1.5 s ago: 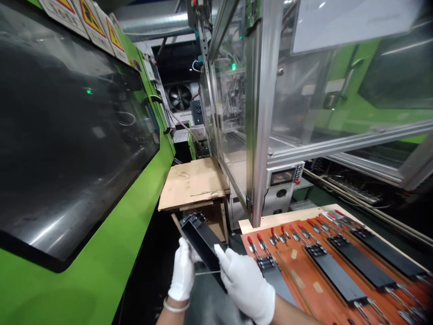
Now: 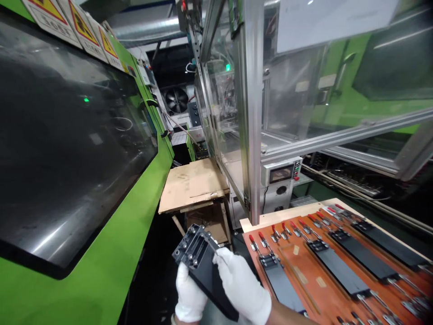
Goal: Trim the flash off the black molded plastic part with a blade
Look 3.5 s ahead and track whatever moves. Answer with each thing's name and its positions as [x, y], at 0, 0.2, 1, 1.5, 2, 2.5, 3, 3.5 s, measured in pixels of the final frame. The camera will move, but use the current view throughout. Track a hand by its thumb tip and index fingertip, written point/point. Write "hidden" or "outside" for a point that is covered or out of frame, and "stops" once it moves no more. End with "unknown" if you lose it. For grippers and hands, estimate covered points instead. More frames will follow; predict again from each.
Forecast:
black molded plastic housing: [208, 275] [210, 273] [212, 270] [214, 263] [217, 256] [216, 250] [216, 252] [218, 255]
thin metal trimming blade: [218, 255] [212, 254] [219, 239] [219, 235] [223, 232] [227, 229] stops
left hand: [190, 255]/[198, 250] [193, 254]/[201, 249] [193, 256]/[206, 245] [183, 247]/[205, 235] [200, 242]/[198, 224] [196, 239]/[202, 222] [197, 234]/[206, 225] [198, 236]/[201, 220]
right hand: [215, 267]/[207, 276] [216, 263]/[209, 272] [222, 242]/[214, 249] [223, 241]/[213, 244] [227, 233]/[222, 242] [228, 232]/[221, 241] [226, 233]/[219, 242] [226, 234]/[219, 245]

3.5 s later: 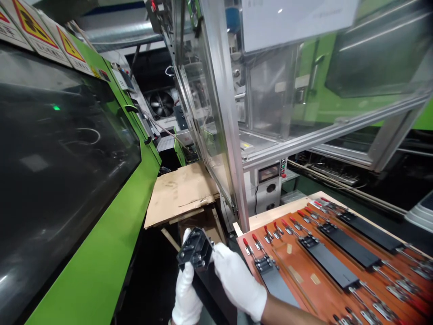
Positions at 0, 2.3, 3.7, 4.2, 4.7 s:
black molded plastic housing: [206, 278] [200, 246] [181, 246] [178, 239] [174, 245]
thin metal trimming blade: [212, 246] hidden [222, 244] [221, 253] [225, 259]
left hand: [182, 259]/[186, 238] [201, 241]/[178, 229] [205, 270]/[205, 266] [204, 261]/[204, 258] [200, 268]/[199, 262]

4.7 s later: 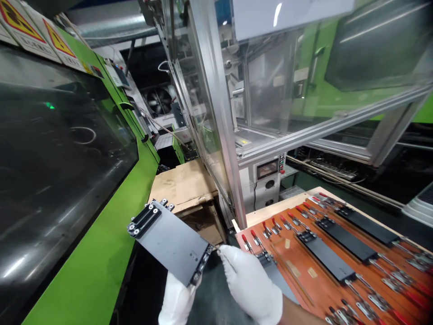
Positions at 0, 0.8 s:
black molded plastic housing: [171, 243] [160, 263]
thin metal trimming blade: [222, 255] [211, 282]
left hand: [197, 265]/[196, 259] [189, 290]/[190, 284]
right hand: [224, 255]/[216, 259] [217, 286]/[214, 299]

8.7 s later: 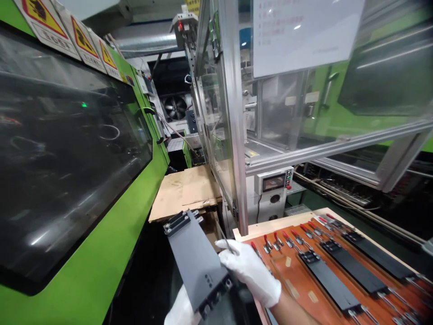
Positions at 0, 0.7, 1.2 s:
black molded plastic housing: [196, 262] [207, 285] [202, 296]
thin metal trimming blade: [229, 246] [229, 262] [221, 250]
left hand: [209, 285]/[201, 274] [204, 266]/[203, 264] [196, 278]/[196, 279]
right hand: [219, 256]/[215, 247] [213, 270]/[214, 258] [206, 253]/[208, 260]

